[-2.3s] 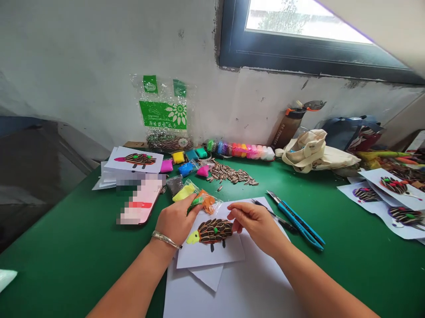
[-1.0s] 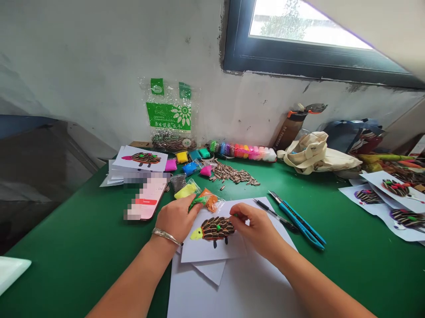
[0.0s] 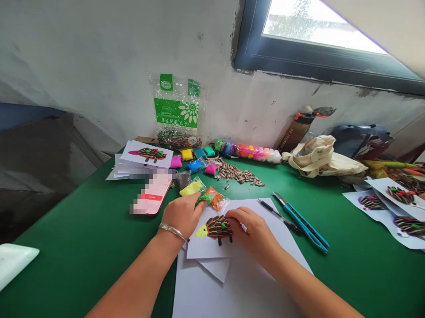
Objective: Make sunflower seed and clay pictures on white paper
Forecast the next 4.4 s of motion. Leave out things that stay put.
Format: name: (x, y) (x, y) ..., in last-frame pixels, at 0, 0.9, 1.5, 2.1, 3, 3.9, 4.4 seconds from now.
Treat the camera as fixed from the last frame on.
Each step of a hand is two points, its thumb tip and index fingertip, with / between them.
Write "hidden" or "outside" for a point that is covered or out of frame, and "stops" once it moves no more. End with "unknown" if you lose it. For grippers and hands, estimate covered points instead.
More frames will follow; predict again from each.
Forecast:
bag of bright green clay: (205, 199) (207, 200) (206, 200) (209, 201) (223, 215) (224, 211) (227, 213)
left hand: (202, 201)/(201, 195) (203, 202)/(203, 197) (203, 203)/(203, 198) (208, 201)/(211, 194) (224, 215)/(229, 209) stops
right hand: (234, 219)/(225, 219) (220, 224)/(218, 230) (224, 227)/(217, 233) (242, 210)/(233, 206) (239, 215)/(235, 210) (236, 211)/(229, 216) (230, 214)/(228, 214)

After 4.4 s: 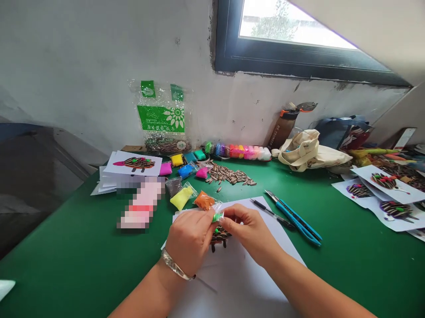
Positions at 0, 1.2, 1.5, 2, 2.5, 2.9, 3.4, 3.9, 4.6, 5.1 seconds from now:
bag of bright green clay: (217, 218) (216, 218) (217, 217) (216, 217) (215, 214) (214, 214) (209, 210) (195, 200) (195, 198) (190, 200)
left hand: (214, 220)/(218, 212) (213, 220)/(218, 214) (214, 220)/(217, 213) (214, 219)/(216, 213) (213, 217)/(214, 210) (213, 217)/(214, 210) (208, 213)/(209, 209) (194, 203)/(191, 197) (195, 201)/(190, 188) (202, 210)/(206, 199)
right hand: (220, 220)/(218, 220) (223, 220)/(217, 220) (227, 217)/(222, 221) (223, 215)/(224, 224) (225, 220)/(220, 224) (230, 215)/(227, 216) (231, 209)/(236, 218) (233, 208)/(239, 220) (236, 211)/(229, 210) (236, 216)/(229, 221)

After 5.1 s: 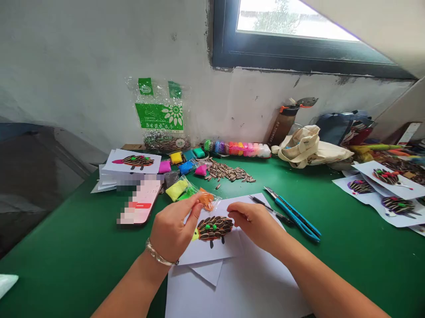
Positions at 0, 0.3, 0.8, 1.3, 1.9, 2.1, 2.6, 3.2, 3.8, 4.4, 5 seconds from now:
left hand: (200, 207)/(203, 195) (210, 218)/(213, 209) (216, 241)/(219, 220) (216, 235)/(220, 224) (216, 234)/(219, 226) (217, 235)/(220, 225) (216, 235)/(219, 226) (216, 235)/(219, 226) (217, 234)/(219, 226) (212, 225)/(215, 216) (194, 215)/(200, 210)
right hand: (233, 213)/(227, 218) (233, 220)/(229, 228) (235, 228)/(232, 238) (236, 230)/(223, 237) (235, 229)/(221, 232) (235, 229)/(222, 231) (233, 222)/(226, 228) (231, 221)/(226, 227) (232, 224)/(226, 232) (238, 214)/(230, 217) (233, 215)/(230, 218)

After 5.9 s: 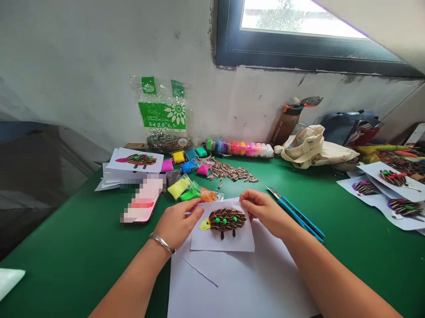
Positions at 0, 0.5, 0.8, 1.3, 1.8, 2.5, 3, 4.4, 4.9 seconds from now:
hedgehog picture card with yellow head: (222, 226) (221, 228) (221, 228) (222, 228) (221, 229) (215, 223) (212, 212) hidden (136, 159)
small green clay ball: (218, 220) (217, 220) (217, 220) (217, 220) (217, 222) (213, 216) (208, 205) hidden hidden
small green clay ball: (235, 218) (234, 220) (233, 219) (233, 219) (234, 220) (232, 214) (225, 199) hidden hidden
left hand: (203, 208)/(201, 200) (207, 222)/(209, 208) (209, 222)/(210, 208) (208, 223)/(209, 209) (205, 210)/(205, 203) (203, 203)/(202, 208) (196, 197)/(198, 198) unknown
right hand: (239, 202)/(241, 205) (238, 207)/(238, 210) (238, 207)/(238, 210) (239, 207)/(238, 210) (238, 206)/(238, 210) (240, 197)/(240, 205) (234, 203)/(231, 213) (228, 202)/(227, 212) (226, 206)/(227, 214)

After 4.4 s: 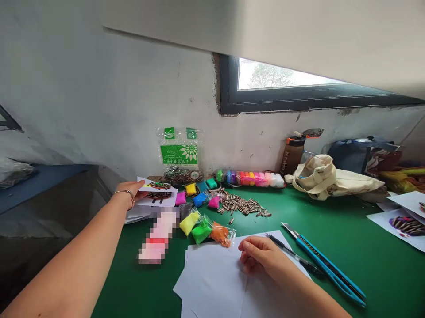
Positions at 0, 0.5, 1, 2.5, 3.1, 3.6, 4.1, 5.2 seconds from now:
bag of magenta clay: (181, 198) (181, 198) hidden hidden (217, 203) stops
bag of magenta clay: (214, 202) (214, 202) (214, 202) (227, 213) (244, 227) stops
bag of blue clay: (201, 200) (201, 200) (201, 200) (220, 202) (228, 210) stops
bag of teal clay: (212, 184) (212, 184) (212, 184) (212, 184) (212, 184) (213, 180) (220, 189) (222, 209)
bag of golden yellow clay: (191, 189) (191, 189) (191, 189) (191, 189) (191, 189) (191, 189) (191, 189) (197, 180)
bag of dark turquoise clay: (202, 186) (202, 186) (202, 186) (202, 186) (202, 186) (204, 179) (209, 187) (212, 196)
right hand: (241, 243)/(241, 253) (239, 247)/(242, 256) (240, 245)/(242, 256) (221, 201)/(219, 200) (243, 196)/(241, 200) (210, 193)/(210, 188) (223, 201)/(222, 196) (232, 219)/(226, 207)

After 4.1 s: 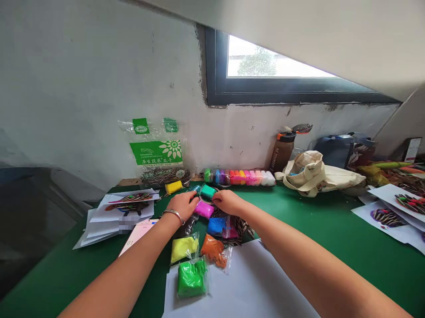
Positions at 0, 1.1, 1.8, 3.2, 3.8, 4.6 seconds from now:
bag of bright green clay: (192, 276) (192, 276) (192, 276) (192, 276) (192, 276) (190, 259)
bag of teal clay: (208, 192) (211, 219) (220, 225) stops
bag of golden yellow clay: (173, 186) (182, 182) (188, 197) (185, 206) stops
bag of dark turquoise clay: (195, 190) (200, 200) stops
bag of orange clay: (214, 250) (214, 250) (214, 250) (214, 250) (214, 250) (213, 241)
small blank white paper card: (202, 313) (202, 313) (202, 313) outside outside outside
left hand: (197, 197)/(197, 196) (186, 187)/(184, 182) (195, 199)/(193, 193) outside/(217, 301) (206, 312)/(212, 282) (221, 278)/(226, 266)
right hand: (211, 206)/(211, 200) (223, 232)/(216, 217) (260, 278)/(247, 261) outside outside outside

